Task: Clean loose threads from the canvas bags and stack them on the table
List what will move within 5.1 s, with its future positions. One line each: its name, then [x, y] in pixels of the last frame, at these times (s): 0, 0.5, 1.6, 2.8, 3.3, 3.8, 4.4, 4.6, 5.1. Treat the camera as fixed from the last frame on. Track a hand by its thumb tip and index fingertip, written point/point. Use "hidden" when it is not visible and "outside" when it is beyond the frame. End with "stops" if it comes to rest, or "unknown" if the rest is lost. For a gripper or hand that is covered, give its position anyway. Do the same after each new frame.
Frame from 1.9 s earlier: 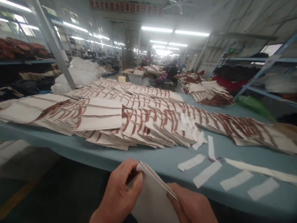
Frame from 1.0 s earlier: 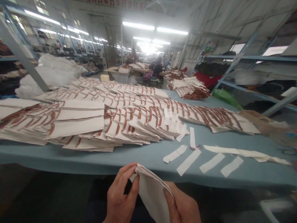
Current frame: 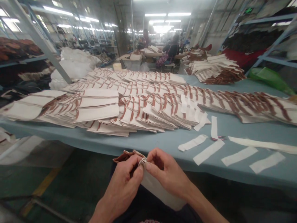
cream canvas bag with brown trim: [155, 185] [160, 178] [146, 166] [165, 184] [162, 183] [159, 181] [146, 189] [146, 194] [142, 195]
white fabric strip: [193, 143] [193, 143] [193, 143] [193, 143] [193, 143] [188, 141] [163, 160] [159, 165] [163, 164]
left hand: [144, 162]/[144, 175] [146, 160]/[148, 170] [143, 153]/[142, 165] [151, 156]/[151, 164] unknown
right hand: [144, 163]/[150, 166] [151, 156]/[155, 161] [147, 156]/[148, 159] [151, 163]/[155, 164] [202, 139]/[204, 141] [195, 132]/[196, 134] [170, 150]/[167, 155] [164, 156]/[162, 159] [162, 157]/[157, 161]

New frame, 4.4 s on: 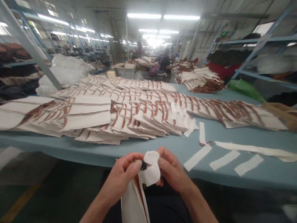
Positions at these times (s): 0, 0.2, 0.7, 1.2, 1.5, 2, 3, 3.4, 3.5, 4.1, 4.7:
cream canvas bag with brown trim: [134, 201] [133, 206] [129, 209] [131, 212] [128, 217] [124, 222] [124, 222] [124, 220] [125, 222] [128, 221] outside
white fabric strip: [152, 168] [148, 174] [152, 173] [142, 171] [142, 173] [139, 173] [133, 171] [134, 179] [137, 173] [142, 178] [137, 161]
left hand: [142, 162]/[145, 164] [144, 166]/[145, 171] [136, 165]/[133, 174] [137, 170]/[138, 179] [136, 174]/[137, 184] [132, 177]/[132, 185] [129, 167]/[130, 177] [122, 167]/[133, 178] [127, 169]/[131, 176] [136, 170]/[139, 174] [136, 174]/[138, 182]
right hand: [158, 158]/[156, 162] [152, 165]/[151, 167] [152, 166]/[147, 170] [137, 174]/[136, 167] [139, 168]/[138, 172] [137, 168]/[138, 176] [130, 168]/[128, 170] [135, 164]/[134, 169] [137, 159]/[137, 167] [141, 158]/[143, 167] [141, 153]/[141, 160]

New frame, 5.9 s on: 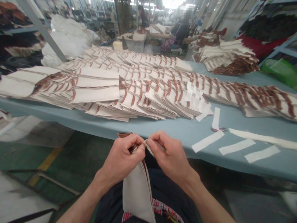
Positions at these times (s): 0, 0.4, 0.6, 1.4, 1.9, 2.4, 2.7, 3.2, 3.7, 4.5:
cream canvas bag with brown trim: [137, 186] [134, 187] [136, 189] [139, 172] [142, 156] [141, 157] [142, 157] [142, 157] stops
white fabric strip: [148, 147] [150, 154] [153, 154] [143, 155] [146, 145] [144, 143] [143, 141] [141, 141] [142, 141] [141, 146]
left hand: [142, 146]/[142, 154] [139, 152]/[136, 160] [141, 151]/[141, 158] [133, 147]/[135, 152] [139, 140]/[148, 147] [140, 140]/[147, 144] [139, 140]/[144, 143] [136, 140]/[140, 145] [139, 139]/[138, 146] [138, 142]/[138, 148]
right hand: [149, 140]/[150, 147] [147, 146]/[150, 153] [148, 144]/[152, 151] [141, 145]/[145, 155] [146, 136]/[148, 144] [143, 133]/[146, 141] [142, 133]/[145, 140] [141, 135]/[143, 141] [141, 136]/[143, 142] [142, 139]/[142, 144]

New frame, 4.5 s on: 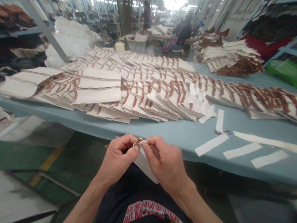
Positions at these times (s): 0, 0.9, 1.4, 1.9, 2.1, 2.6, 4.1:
cream canvas bag with brown trim: [144, 164] [141, 169] [145, 173] [155, 182] [155, 180] [155, 181] [153, 195]
white fabric strip: [144, 150] [141, 152] [148, 169] [152, 171] [154, 171] [150, 169] [139, 198]
left hand: [140, 146]/[140, 151] [134, 153]/[142, 154] [134, 154]/[141, 153] [139, 153]/[143, 156] [140, 152]/[146, 156] [145, 150]/[145, 159] [144, 178]/[140, 183]
right hand: [145, 143]/[144, 147] [145, 148]/[142, 156] [141, 152]/[148, 158] [140, 155]/[147, 154] [142, 153]/[149, 152] [142, 153]/[145, 152] [148, 167]/[145, 172]

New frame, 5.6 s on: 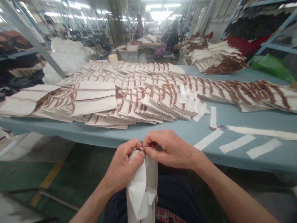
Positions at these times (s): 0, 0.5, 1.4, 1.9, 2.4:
cream canvas bag with brown trim: [145, 192] [141, 192] [143, 191] [138, 190] [133, 191]
white fabric strip: [138, 189] [135, 181] [145, 191] [142, 195] [138, 197]
left hand: [145, 152]/[140, 160] [140, 149]/[134, 152] [142, 155]/[130, 169] [140, 161]/[125, 173] [139, 161]/[123, 172]
right hand: [148, 149]/[149, 152] [145, 155]/[146, 154] [145, 161]/[149, 164] [142, 165]/[145, 170] [141, 159]/[151, 170]

